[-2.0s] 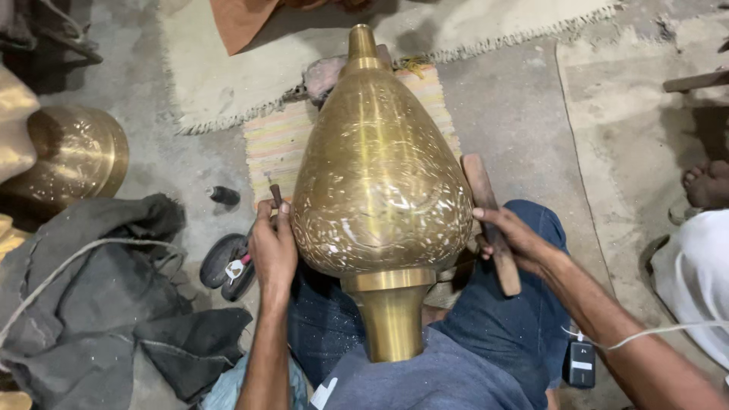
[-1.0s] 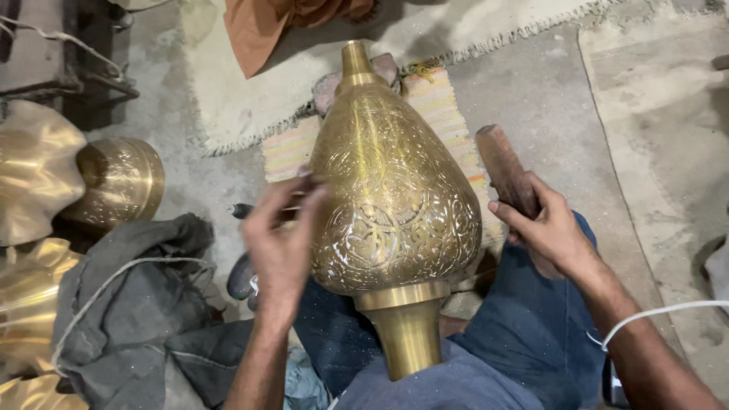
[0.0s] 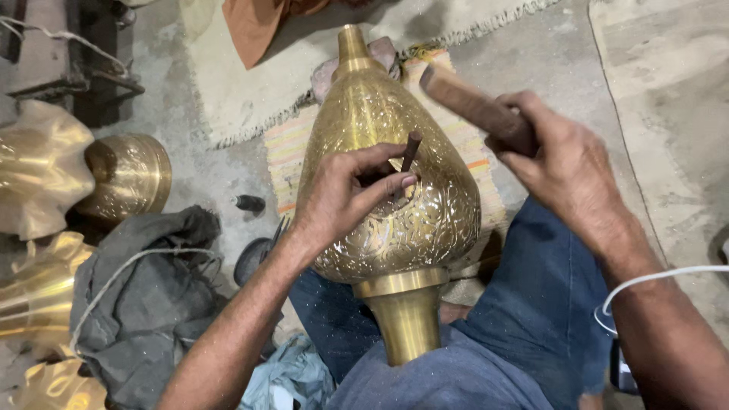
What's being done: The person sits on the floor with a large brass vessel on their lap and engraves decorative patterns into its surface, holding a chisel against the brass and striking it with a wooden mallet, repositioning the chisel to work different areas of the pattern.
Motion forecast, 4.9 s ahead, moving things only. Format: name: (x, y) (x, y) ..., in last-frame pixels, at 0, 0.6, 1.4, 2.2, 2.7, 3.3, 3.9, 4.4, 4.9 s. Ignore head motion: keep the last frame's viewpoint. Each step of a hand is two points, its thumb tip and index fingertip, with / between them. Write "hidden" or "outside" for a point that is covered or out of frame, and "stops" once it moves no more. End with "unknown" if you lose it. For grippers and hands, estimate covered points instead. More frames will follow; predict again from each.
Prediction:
wooden mallet stick: (497, 120) (500, 122) (540, 94) (491, 136) (531, 101) (491, 128) (515, 110) (520, 103) (520, 102)
right hand: (498, 148)/(508, 107) (505, 152)/(516, 123) (504, 133)/(515, 109) (507, 156)/(516, 124) (508, 147)/(505, 119) (505, 139)/(509, 121) (505, 147)/(512, 122) (498, 149)/(503, 121) (507, 140)/(516, 119)

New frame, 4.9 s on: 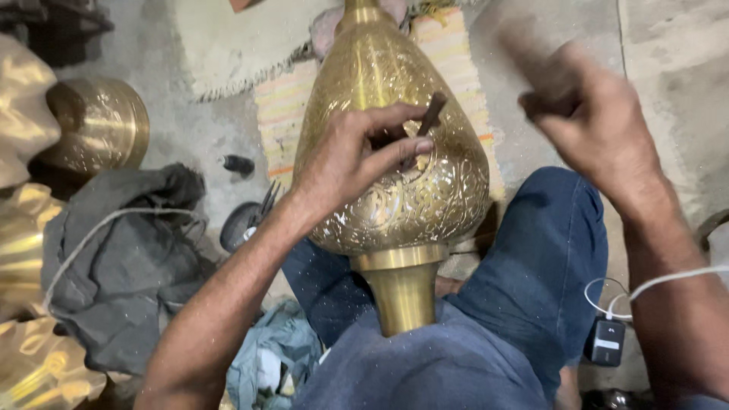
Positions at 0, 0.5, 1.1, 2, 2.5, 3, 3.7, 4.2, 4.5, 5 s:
small metal chisel: (423, 130) (424, 128) (425, 131) (425, 134) (356, 95) (264, 177) (270, 184) (288, 183) stops
wooden mallet stick: (544, 74) (526, 88) (535, 91) (539, 111) (546, 102) (510, 148) (502, 154) (503, 157) (512, 167) (519, 175)
left hand: (423, 152)/(424, 117) (422, 150)/(426, 118) (426, 149)/(431, 117) (424, 153)/(429, 121) (364, 111)/(367, 83) (270, 179)/(264, 155) (279, 188)/(277, 169) (291, 176)/(293, 178) (287, 182)/(290, 184) (290, 178)/(285, 175)
right hand: (525, 115)/(537, 93) (523, 115)/(538, 98) (531, 128)/(549, 99) (518, 145)/(534, 112) (524, 142)/(543, 114) (488, 178)/(504, 151) (467, 181)/(474, 150) (466, 184)/(479, 163) (475, 192)/(488, 177) (483, 196)/(493, 183)

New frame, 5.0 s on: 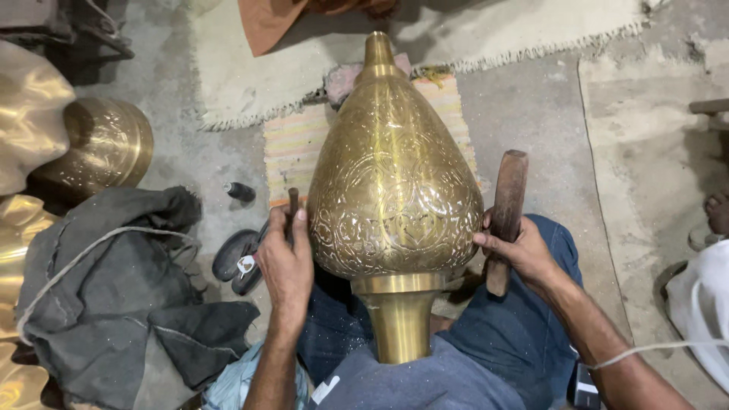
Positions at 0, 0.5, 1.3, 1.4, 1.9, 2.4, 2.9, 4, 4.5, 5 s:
small metal chisel: (294, 211) (395, 149) stops
wooden mallet stick: (505, 221) (507, 177) (435, 44) (430, 37) (433, 63) (439, 84) (432, 45) (436, 77) (433, 62) (461, 55)
left hand: (301, 208)/(294, 206) (403, 160)/(391, 138) (397, 154)/(384, 142) (396, 155)/(384, 145) (399, 156)/(385, 149) (399, 156)/(386, 149) (400, 156)/(388, 145) (400, 157)/(389, 146) (402, 159)/(389, 149) (399, 160)/(383, 142)
right hand: (473, 238)/(481, 226) (492, 205)/(503, 170) (464, 60)/(460, 37) (463, 54)/(467, 37) (468, 71)/(472, 58) (470, 89)/(464, 71) (470, 83)/(465, 63) (472, 91)/(475, 78) (472, 89)/(473, 71) (470, 81)/(472, 72)

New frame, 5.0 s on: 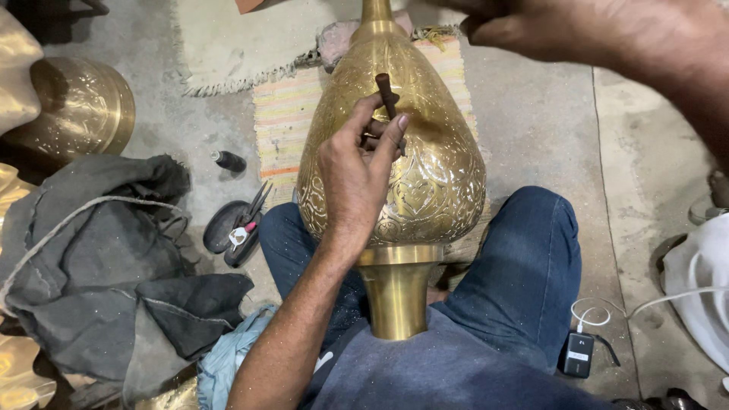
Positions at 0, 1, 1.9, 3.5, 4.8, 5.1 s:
wooden mallet stick: (469, 6) (466, 6) (445, 36) (451, 45) (476, 15) (442, 56)
right hand: (479, 36)/(481, 26) (473, 36)/(466, 22) (488, 33)/(493, 27) (481, 21)/(478, 12) (475, 55)/(484, 43) (471, 53)/(480, 48)

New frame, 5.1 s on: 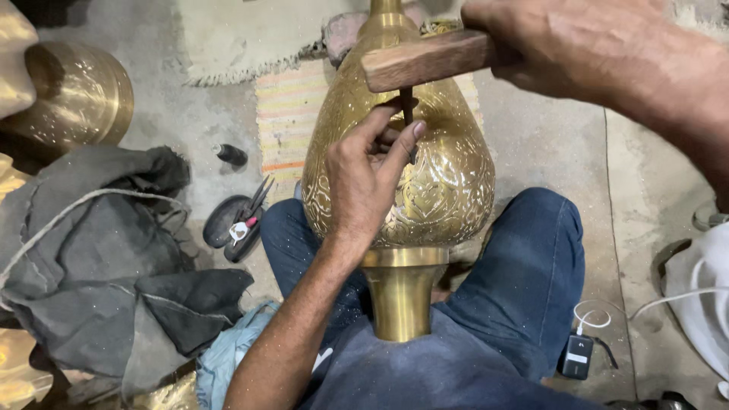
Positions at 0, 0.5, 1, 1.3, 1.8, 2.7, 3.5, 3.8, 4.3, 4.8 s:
wooden mallet stick: (456, 54) (458, 54) (534, 50) hidden hidden (510, 27) (500, 15) (470, 58) (462, 55) (471, 54)
right hand: (486, 51)/(495, 46) (486, 47)/(484, 32) (494, 27)/(503, 28) (502, 32)/(515, 38) unknown

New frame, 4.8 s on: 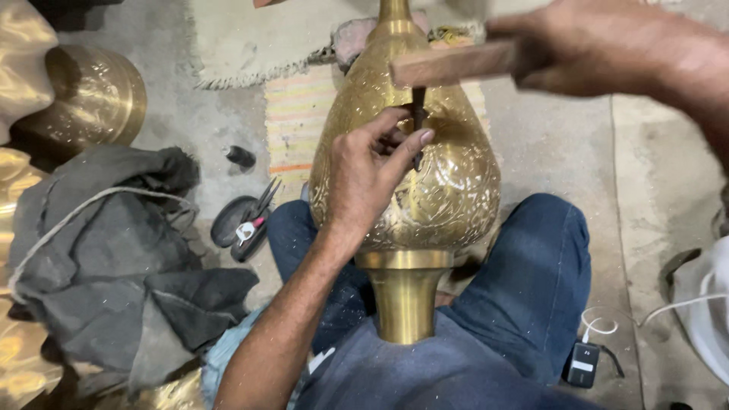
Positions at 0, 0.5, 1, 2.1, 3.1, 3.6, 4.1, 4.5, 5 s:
small metal chisel: (418, 124) (416, 122) (418, 127) (419, 126) (420, 124) (421, 125) (421, 125) (384, 102) (417, 114)
wooden mallet stick: (478, 60) (482, 38) (482, 47) (508, 45) (544, 41) (538, 41) (502, 77) (529, 85) (513, 101)
left hand: (425, 139)/(412, 115) (422, 136)/(409, 111) (425, 138)/(413, 113) (422, 138)/(409, 113) (424, 135)/(413, 113) (422, 140)/(410, 113) (424, 142)/(416, 117) (397, 119)/(388, 95) (421, 130)/(417, 98)
right hand: (512, 74)/(504, 42) (514, 62)/(514, 42) (509, 72)/(507, 48) (517, 69)/(515, 51) (506, 74)/(515, 51) (522, 77)/(525, 62) (526, 99)/(537, 74) (538, 118)/(551, 91) (515, 117)/(517, 98)

